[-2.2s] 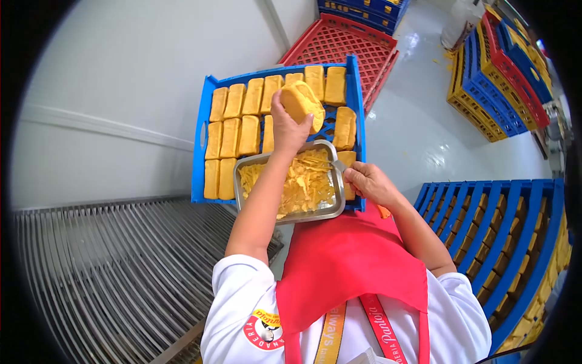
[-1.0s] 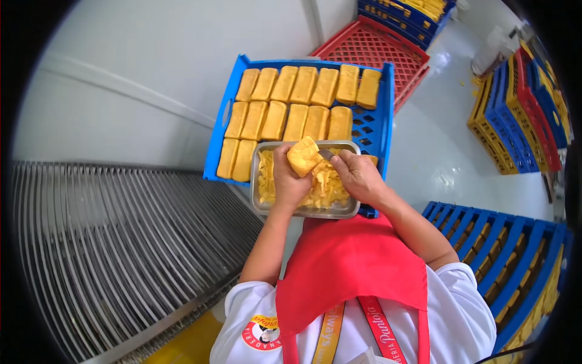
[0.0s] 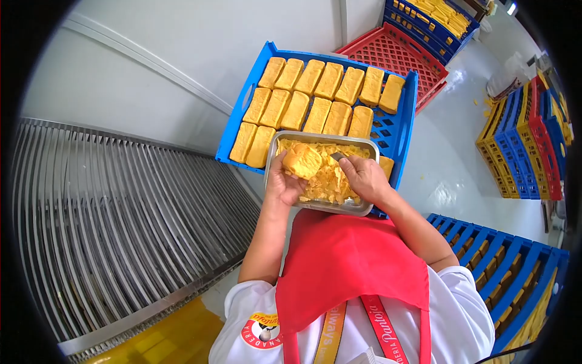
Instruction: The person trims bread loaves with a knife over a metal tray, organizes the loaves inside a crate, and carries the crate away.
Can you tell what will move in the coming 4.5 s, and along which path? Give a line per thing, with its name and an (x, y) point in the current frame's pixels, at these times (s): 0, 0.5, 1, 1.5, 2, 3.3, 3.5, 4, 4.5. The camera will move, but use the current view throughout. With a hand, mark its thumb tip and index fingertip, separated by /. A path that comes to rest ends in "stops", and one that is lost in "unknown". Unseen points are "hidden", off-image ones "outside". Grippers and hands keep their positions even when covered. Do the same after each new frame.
orange-handled knife: (342, 160) (352, 162) (363, 163) (371, 168) (389, 198) (391, 205) (387, 198) (376, 171) (368, 181)
yellow bread loaf: (302, 161) (312, 164) (318, 165) (321, 158) (378, 115) (387, 137) stops
yellow bread loaf: (386, 168) (386, 168) (386, 168) (386, 168) (386, 168) (399, 148) (371, 138) (336, 167) (328, 164)
left hand: (284, 151)/(298, 148) (295, 153)/(303, 149) (302, 143)/(312, 152) (310, 138)/(305, 142) (393, 122)/(369, 88) (387, 162)/(384, 137) (364, 156)/(351, 126) (333, 183)/(321, 156) (326, 180)/(315, 156)
right hand: (341, 160)/(349, 171) (324, 168)/(340, 180) (321, 187)/(334, 162) (331, 193)/(350, 182) (359, 201)/(367, 191) (362, 205)/(371, 201) (372, 194)/(377, 201) (354, 160)/(361, 168) (341, 176)/(358, 185)

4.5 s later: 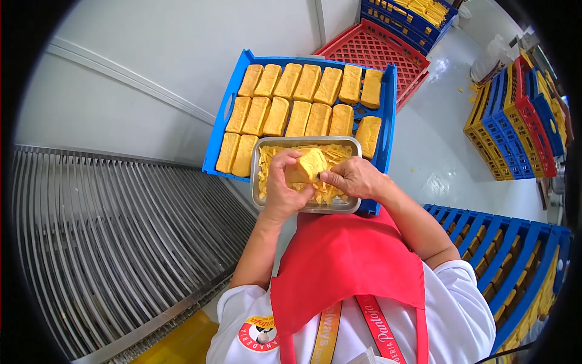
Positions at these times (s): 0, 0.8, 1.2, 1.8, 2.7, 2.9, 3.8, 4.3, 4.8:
orange-handled knife: (351, 179) (344, 169) (345, 179) (358, 174) (340, 188) (342, 196) (341, 127) (377, 123) (392, 144)
metal tray of bread trimmings: (306, 175) (306, 175) (306, 175) (306, 175) (306, 175) (306, 175) (289, 152) (281, 140) (281, 140)
yellow bread loaf: (307, 167) (293, 167) (296, 163) (294, 168) (291, 167) (289, 165) (323, 199) (364, 164) (362, 182)
yellow bread loaf: hidden hidden hidden hidden hidden hidden (341, 177) (341, 177) (359, 177)
left hand: (309, 182)/(294, 160) (310, 186)/(298, 172) (315, 186)/(306, 173) (268, 160)/(279, 160) (268, 166)/(273, 160) (262, 165)/(263, 157) (313, 199)/(297, 186) (375, 172)/(363, 155) (354, 166)/(336, 164)
right hand: (322, 177)/(342, 184) (317, 168)/(341, 174) (309, 182)/(339, 186) (326, 189)/(351, 176) (312, 171)/(326, 187) (312, 168)/(331, 192) (328, 125)/(336, 124) (350, 114)/(359, 116) (370, 136)/(377, 143)

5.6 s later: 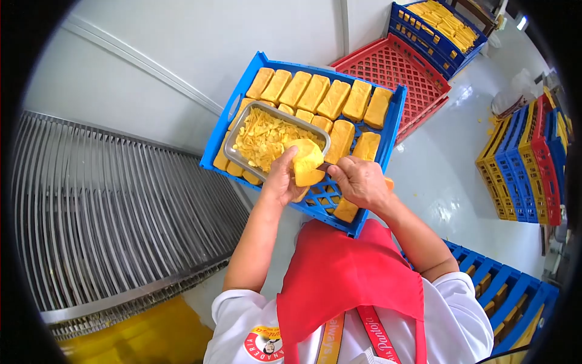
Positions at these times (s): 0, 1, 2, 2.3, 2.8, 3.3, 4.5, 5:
orange-handled knife: (355, 175) (302, 160) (311, 159) (339, 138) (342, 171) (326, 135) (376, 198) (371, 202)
metal tray of bread trimmings: (276, 143) (276, 143) (276, 143) (276, 143) (276, 147) (276, 135) (305, 179) (305, 176)
yellow bread loaf: (306, 164) (237, 148) (233, 147) (297, 185) (317, 194) (317, 194) hidden hidden
yellow bread loaf: hidden (292, 196) (292, 196) (292, 196) (292, 196) (299, 185) hidden hidden
pair of yellow bread loaves: (254, 127) (254, 127) (254, 127) (254, 127) (254, 127) (254, 127) (254, 127) (268, 113)
left hand: (293, 147)/(308, 149) (253, 158)/(241, 134) (241, 153)/(225, 137) (295, 204)/(282, 156) (301, 208)/(293, 199) (301, 182)/(289, 176) (268, 152)/(260, 144) (281, 123)/(272, 113)
right hand: (330, 169)/(340, 174) (280, 146)/(294, 158) (269, 162)/(298, 152) (317, 138)/(336, 140) (321, 168)/(316, 163) (316, 147)/(317, 135) (356, 199)/(356, 194) (355, 188)/(360, 180)

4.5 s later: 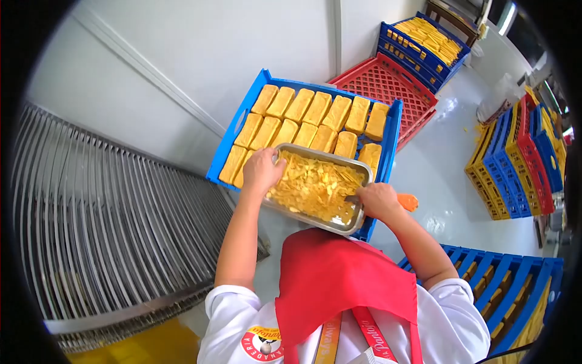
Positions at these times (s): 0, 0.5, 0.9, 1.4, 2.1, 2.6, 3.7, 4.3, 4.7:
orange-handled knife: (384, 201) (380, 204) (379, 201) (381, 201) (379, 200) (375, 185) (379, 220) (374, 215) (375, 217)
yellow bread loaf: (265, 99) (265, 99) (265, 99) (265, 99) (273, 98) (278, 109) (266, 94) stops
left hand: (282, 161)/(273, 154) (289, 137)/(279, 127) (290, 146)/(285, 120) (295, 137)/(281, 125) (284, 95)/(274, 84) (280, 119)/(277, 99) (270, 97)/(248, 79) (306, 99)/(297, 91) (307, 102)/(291, 93)
right hand: (365, 203)/(365, 199) (364, 193)/(368, 185) (365, 188)/(369, 181) (374, 197)/(370, 182) (372, 194)/(371, 179) (365, 179)/(370, 170) (369, 195)/(373, 205) (368, 200)/(373, 210) (369, 201)/(372, 211)

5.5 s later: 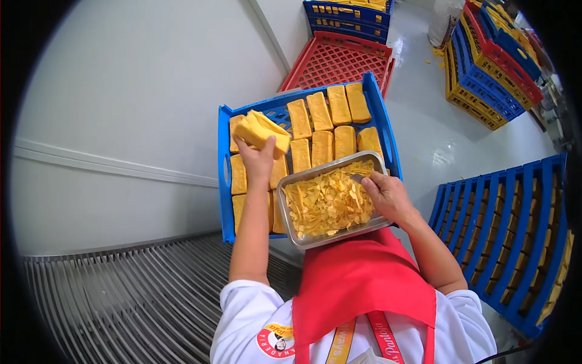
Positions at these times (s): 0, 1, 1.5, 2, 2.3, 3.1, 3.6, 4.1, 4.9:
orange-handled knife: (377, 189) (404, 206) (407, 205) (382, 170) (381, 182) (371, 192) (380, 177) (381, 191) (382, 185)
metal tray of bread trimmings: (335, 199) (348, 193) (345, 193) (342, 201) stops
pair of yellow bread loaves: (309, 116) (306, 110) (304, 105) (324, 149) (319, 164) (311, 167) (322, 175) (320, 165) (322, 163)
left hand: (275, 136)/(241, 125) (324, 113)/(289, 96) (296, 86)/(311, 97) (300, 145)/(326, 129) (291, 166)/(317, 144) (291, 167)/(312, 153) (315, 162)/(338, 165) (313, 152)/(331, 154) (317, 150)/(335, 153)
right hand: (363, 181)/(371, 189) (391, 197)/(396, 204) (389, 196)/(395, 204) (367, 158)/(372, 162) (359, 169)/(366, 173) (342, 181)/(353, 187) (342, 185)/(357, 178) (348, 204)/(366, 198) (344, 196)/(361, 192)

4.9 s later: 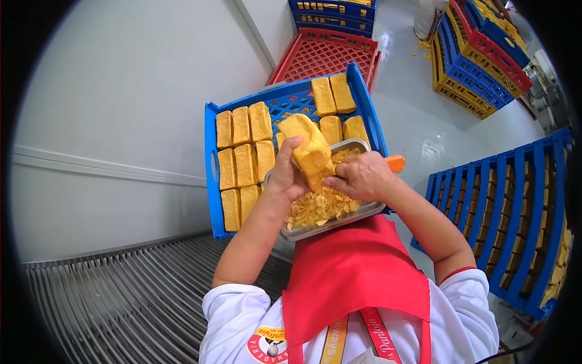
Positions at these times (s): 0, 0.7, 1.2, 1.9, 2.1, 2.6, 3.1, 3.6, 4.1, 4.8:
orange-handled knife: (368, 169) (367, 179) (370, 180) (365, 193) (367, 199) (351, 194) (361, 191) (355, 187) (356, 188) (361, 191)
pair of yellow bread loaves: (306, 151) (307, 148) (306, 170) (315, 172) (315, 170) (303, 169) (304, 181) (313, 189) (317, 192) (320, 198)
left hand: (300, 136)/(319, 140) (293, 140)/(310, 135) (309, 199)/(280, 151) (322, 193)/(298, 163) (321, 192)/(299, 165) (331, 190)/(273, 167) (310, 207)/(270, 164) (316, 212)/(287, 176) (323, 214)/(294, 175) (324, 219)/(300, 181)
right hand: (330, 181)/(348, 178) (331, 179)/(351, 181) (342, 175)/(356, 182) (341, 182)/(355, 196) (341, 176)/(355, 204) (321, 194)/(341, 195) (331, 189)/(351, 197) (329, 176)/(340, 186) (331, 181)/(342, 191) (330, 192)/(346, 197)

